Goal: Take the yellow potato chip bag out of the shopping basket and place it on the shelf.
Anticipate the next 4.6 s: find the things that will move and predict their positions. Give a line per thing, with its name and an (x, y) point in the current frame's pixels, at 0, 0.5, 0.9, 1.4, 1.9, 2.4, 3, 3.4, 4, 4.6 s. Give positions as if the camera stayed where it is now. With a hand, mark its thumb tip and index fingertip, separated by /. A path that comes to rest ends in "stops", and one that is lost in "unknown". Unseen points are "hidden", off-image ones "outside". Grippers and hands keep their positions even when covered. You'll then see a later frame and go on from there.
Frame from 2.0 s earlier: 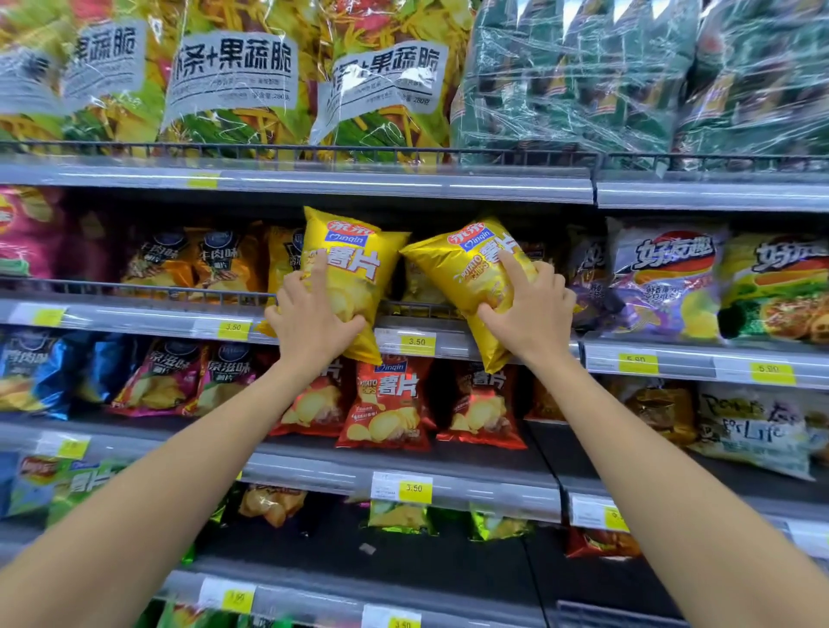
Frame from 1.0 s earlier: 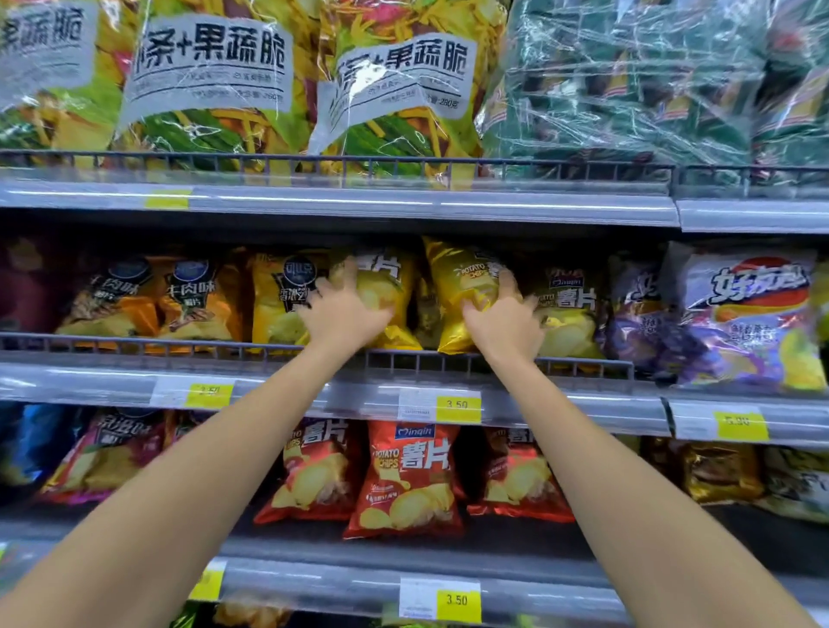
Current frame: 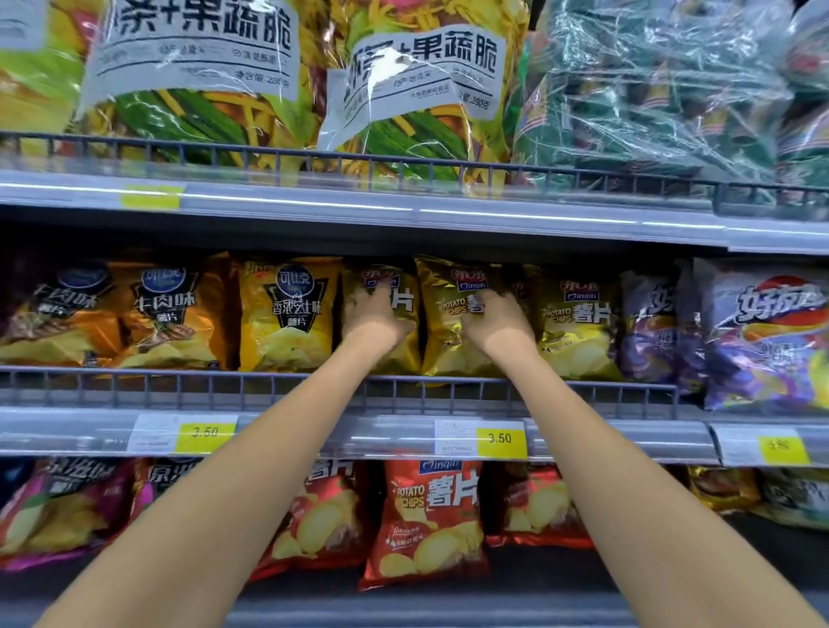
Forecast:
left hand: (411, 322)/(384, 280) (393, 348)/(371, 307) outside/(317, 580) outside unknown
right hand: (462, 313)/(477, 292) (443, 359)/(449, 340) outside/(402, 594) outside outside unknown

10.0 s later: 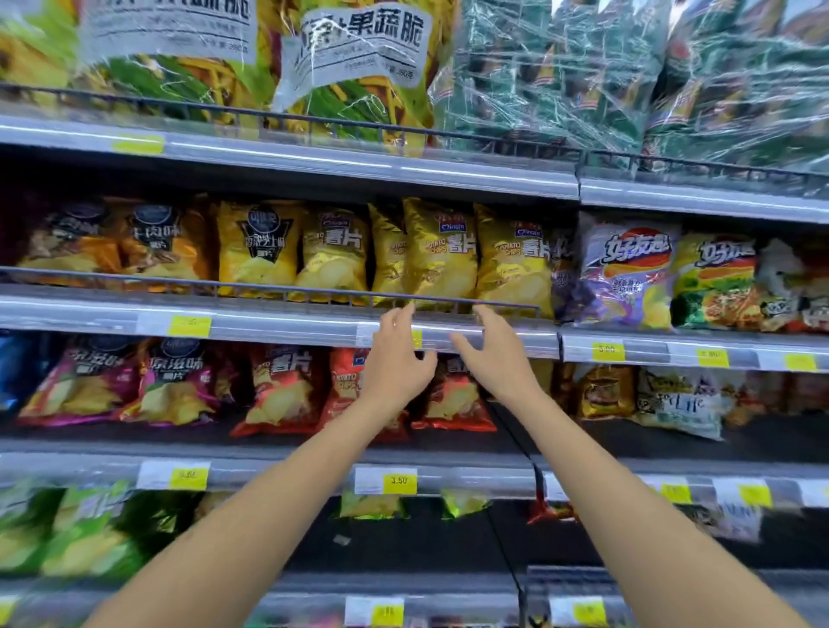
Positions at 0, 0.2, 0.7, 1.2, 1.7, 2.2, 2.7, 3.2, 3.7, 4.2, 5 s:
left hand: (432, 343)/(411, 300) (399, 392)/(370, 343) outside/(217, 577) outside outside outside outside outside outside outside outside
right hand: (450, 330)/(473, 301) (433, 381)/(453, 355) outside/(322, 595) outside outside outside outside outside outside outside outside/(211, 627)

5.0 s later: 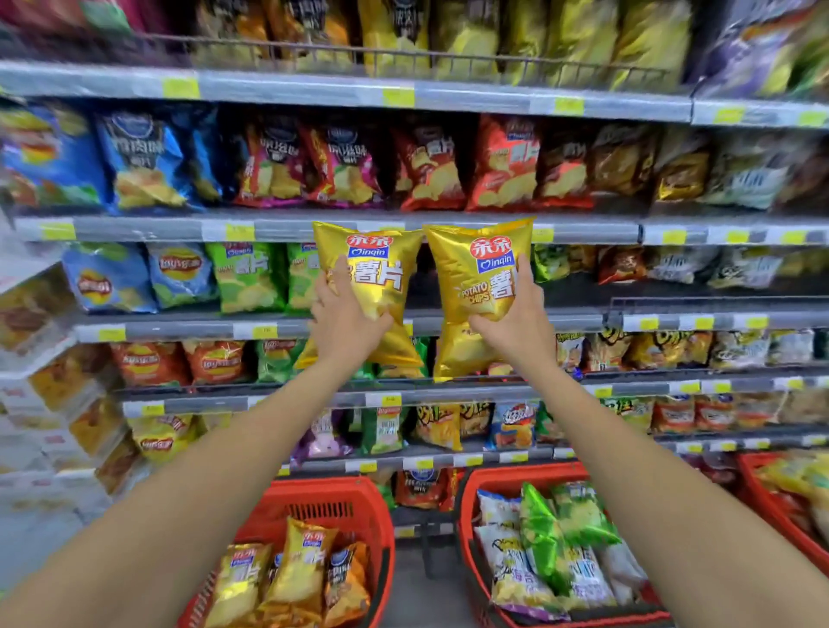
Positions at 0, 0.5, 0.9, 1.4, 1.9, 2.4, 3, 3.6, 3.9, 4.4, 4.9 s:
yellow potato chip bag: (365, 295) (415, 98) outside outside (467, 2) (474, 3) outside outside stops
yellow potato chip bag: (482, 295) (540, 108) (541, 16) (533, 0) (531, 11) (535, 14) (559, 12) (563, 6) stops
left hand: (388, 311)/(339, 256) (436, 122)/(391, 56) (461, 1)/outside outside (481, 6)/outside (477, 16)/outside (483, 43)/outside (513, 42)/(491, 12) (487, 127)/(480, 102) (393, 284)/(385, 265) (248, 458)/(248, 451)
right hand: (468, 315)/(521, 253) (525, 120)/(596, 65) (535, 9)/outside outside (530, 4)/outside (536, 2)/outside (544, 17)/outside (546, 35)/(578, 12) (527, 100)/(535, 87) (437, 269)/(435, 265) (332, 436)/(332, 435)

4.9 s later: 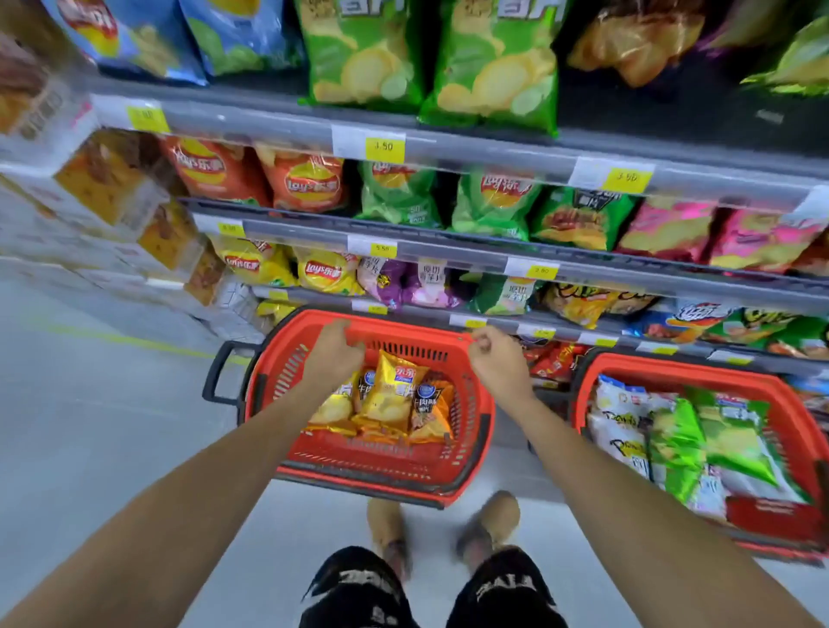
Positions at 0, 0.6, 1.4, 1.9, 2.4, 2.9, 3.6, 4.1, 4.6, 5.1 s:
yellow potato chip bag: (335, 404) (328, 386) (335, 393) (338, 403) (521, 357) hidden hidden hidden hidden hidden
yellow potato chip bag: (390, 392) (386, 388) (396, 393) (414, 399) (671, 352) hidden hidden hidden hidden hidden
left hand: (358, 348)/(356, 333) (342, 410)/(312, 391) (346, 402)/(312, 380) (353, 418)/(305, 386) (550, 389)/(458, 310) unknown
right hand: (473, 347)/(469, 341) (382, 405)/(403, 397) (384, 397)/(418, 389) (397, 413)/(433, 389) (675, 400)/(749, 344) unknown

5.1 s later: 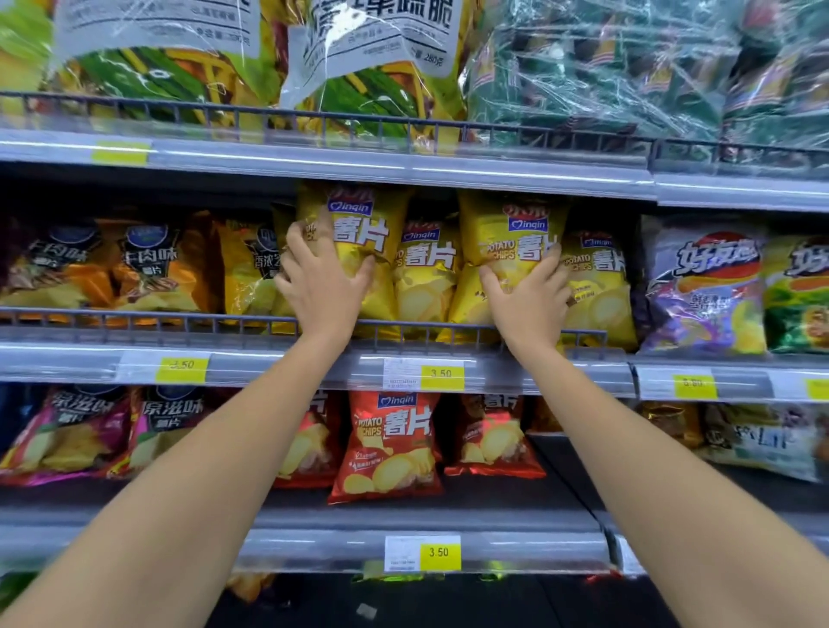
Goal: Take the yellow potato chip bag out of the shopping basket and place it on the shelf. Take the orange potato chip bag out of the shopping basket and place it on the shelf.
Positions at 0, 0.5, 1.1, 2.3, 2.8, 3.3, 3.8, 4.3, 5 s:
yellow potato chip bag: (350, 256) (339, 261) (345, 257) (340, 317) hidden hidden hidden hidden hidden
yellow potato chip bag: (508, 265) (501, 268) (506, 264) (505, 320) hidden hidden hidden hidden hidden
left hand: (369, 252)/(316, 218) (372, 284)/(306, 230) (359, 313)/(324, 236) outside outside outside outside outside outside
right hand: (485, 265)/(558, 247) (474, 278)/(551, 254) (481, 305)/(539, 266) outside outside outside outside outside outside

